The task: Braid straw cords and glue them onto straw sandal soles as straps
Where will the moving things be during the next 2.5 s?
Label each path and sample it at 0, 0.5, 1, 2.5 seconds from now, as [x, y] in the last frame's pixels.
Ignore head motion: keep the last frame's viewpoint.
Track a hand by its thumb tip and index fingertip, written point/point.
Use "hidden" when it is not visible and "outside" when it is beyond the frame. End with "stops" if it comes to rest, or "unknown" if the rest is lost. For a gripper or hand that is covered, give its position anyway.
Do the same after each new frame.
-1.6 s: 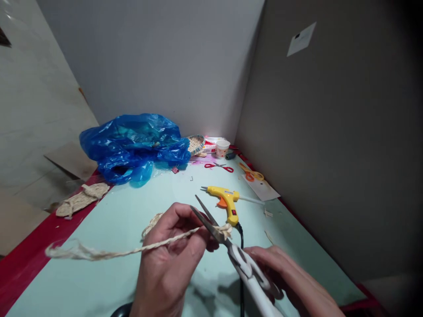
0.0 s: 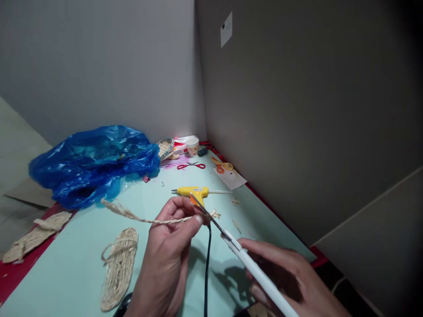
white-handled scissors: [243, 256] [243, 211] [223, 200] [188, 211]
braided straw cord: [155, 221] [101, 221] [40, 245] [99, 219]
left hand: [204, 212]/[195, 210] [164, 204]/[154, 205] [116, 222]/[112, 228] [134, 217]/[132, 222]
right hand: [252, 284]/[242, 244] [243, 224]/[238, 207] [232, 199]/[231, 199] [139, 223]/[137, 229]

